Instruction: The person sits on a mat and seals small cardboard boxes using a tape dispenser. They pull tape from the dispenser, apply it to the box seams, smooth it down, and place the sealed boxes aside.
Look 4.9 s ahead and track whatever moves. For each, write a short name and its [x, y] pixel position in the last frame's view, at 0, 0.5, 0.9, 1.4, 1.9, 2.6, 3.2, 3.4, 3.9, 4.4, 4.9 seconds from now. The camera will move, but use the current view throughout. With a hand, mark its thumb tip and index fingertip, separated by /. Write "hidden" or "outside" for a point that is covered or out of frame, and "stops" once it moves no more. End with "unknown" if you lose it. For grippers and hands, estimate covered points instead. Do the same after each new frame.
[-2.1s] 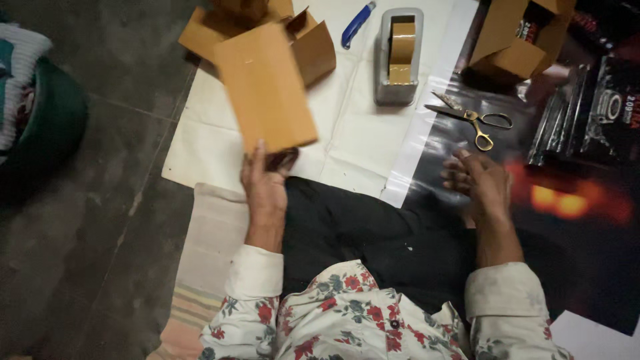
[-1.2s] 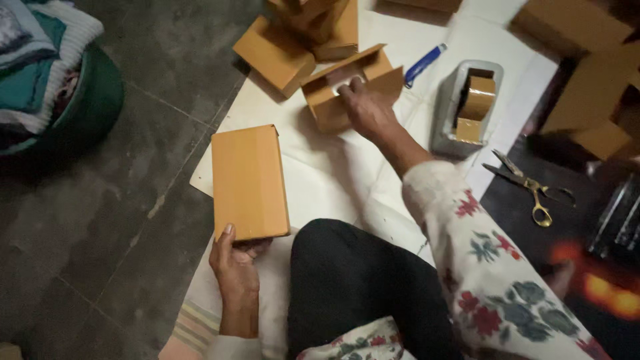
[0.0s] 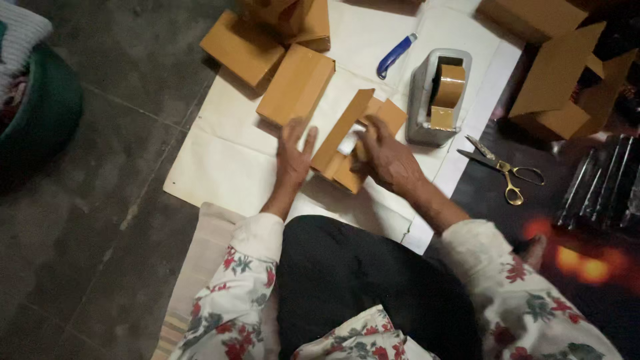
small brown cardboard box: [352, 142] [368, 142] [424, 179] [435, 237] [457, 265] [451, 277] [450, 280] [452, 265] [436, 203] [428, 196] [419, 195]
left hand: [314, 130]/[304, 115] [355, 154]/[343, 130] [406, 195]/[402, 168] [427, 250]/[421, 225] [437, 282]/[420, 236] [442, 268]/[420, 236] [442, 264]/[425, 233] [443, 250]/[424, 218] [434, 190]/[424, 174] [429, 181]/[419, 171] [423, 182]/[414, 171]
right hand: [356, 159]/[360, 124] [367, 150]/[397, 128] [426, 208]/[442, 160] [428, 268]/[435, 225] [444, 259]/[458, 225] [458, 242]/[452, 221] [454, 240]/[456, 223] [458, 213]/[458, 187] [452, 161]/[447, 150] [443, 155]/[444, 146] [447, 123]/[450, 126]

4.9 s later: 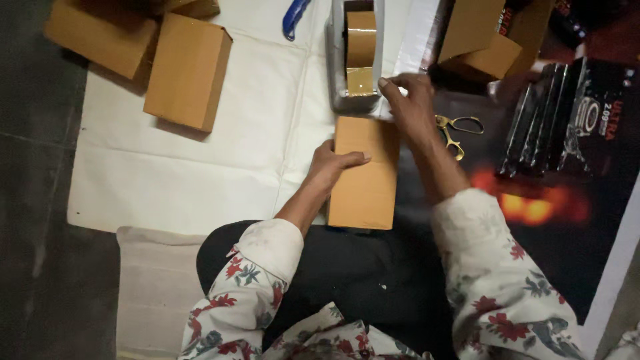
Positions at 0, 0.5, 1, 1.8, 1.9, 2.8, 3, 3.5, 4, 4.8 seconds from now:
small brown cardboard box: [364, 174] [369, 177] [371, 171] [376, 164] [377, 163] [366, 177] stops
brown packing tape roll: [361, 39] [365, 47] [367, 40] [362, 43] [359, 45] [357, 50] [358, 52] [353, 64] [353, 71] [353, 77]
left hand: [367, 155]/[356, 142] [379, 166]/[357, 118] [380, 161]/[350, 112] [374, 150]/[347, 117] [373, 148]/[348, 115] [366, 158]/[348, 136] [370, 160]/[352, 141] [366, 164]/[351, 142] [368, 166]/[350, 144] [371, 163]/[349, 148]
right hand: [383, 84]/[387, 86] [367, 89]/[372, 94] [365, 84]/[370, 86] [372, 79]/[379, 86] [373, 88]/[380, 95] [381, 133]/[382, 138] [380, 141]/[386, 144] [376, 139]/[392, 134] [377, 135]/[394, 133] [376, 142]/[386, 160]

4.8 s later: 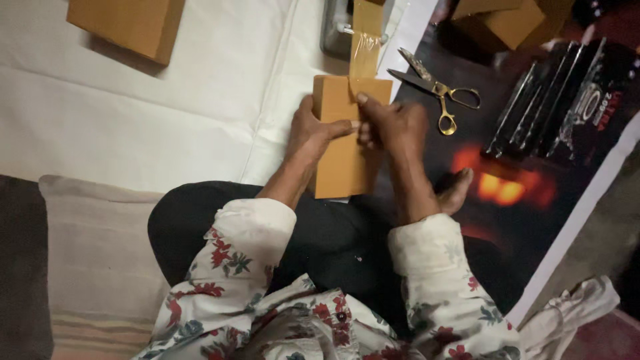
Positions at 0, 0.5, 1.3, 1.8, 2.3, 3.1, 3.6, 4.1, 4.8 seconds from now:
small brown cardboard box: [347, 138] [347, 142] [350, 138] [351, 130] [354, 124] [341, 116] [339, 116] [339, 114] [347, 108]
grey tape dispenser: [356, 22] [356, 22] [356, 22] outside outside stops
brown packing tape roll: [369, 6] outside stops
left hand: [354, 124]/[330, 104] [354, 125]/[336, 102] [353, 123]/[336, 97] [280, 6]/[339, 47] outside/[348, 25] [356, 94]/[339, 61] [358, 97]/[339, 62] [359, 95]/[335, 65] [361, 94]/[343, 62]
right hand: [362, 101]/[370, 122] [375, 77]/[391, 81] [357, 103]/[352, 95] [358, 92]/[354, 87] [364, 92]/[362, 80] [350, 106]/[361, 84] [368, 58]/[361, 71] [352, 55]/[356, 75] [415, 21]/[374, 56]

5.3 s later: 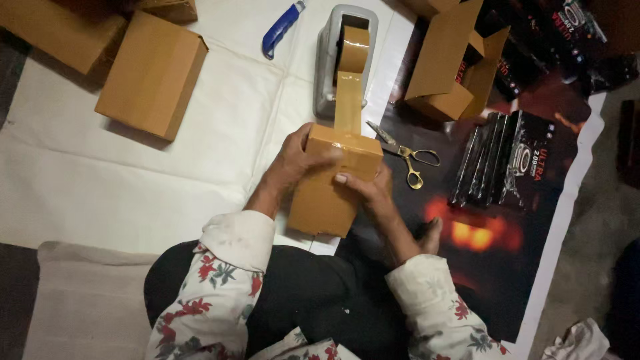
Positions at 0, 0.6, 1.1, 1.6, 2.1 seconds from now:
grey tape dispenser: [346, 62] [355, 32] [354, 37] stops
left hand: [334, 150]/[333, 134] [278, 51]/[337, 70] [342, 180]/[329, 145] [338, 187]/[317, 153] [335, 192]/[319, 160]
right hand: [344, 177]/[346, 157] [341, 185]/[344, 161] [342, 189]/[346, 162] [337, 200]/[341, 168] [334, 206]/[339, 173]

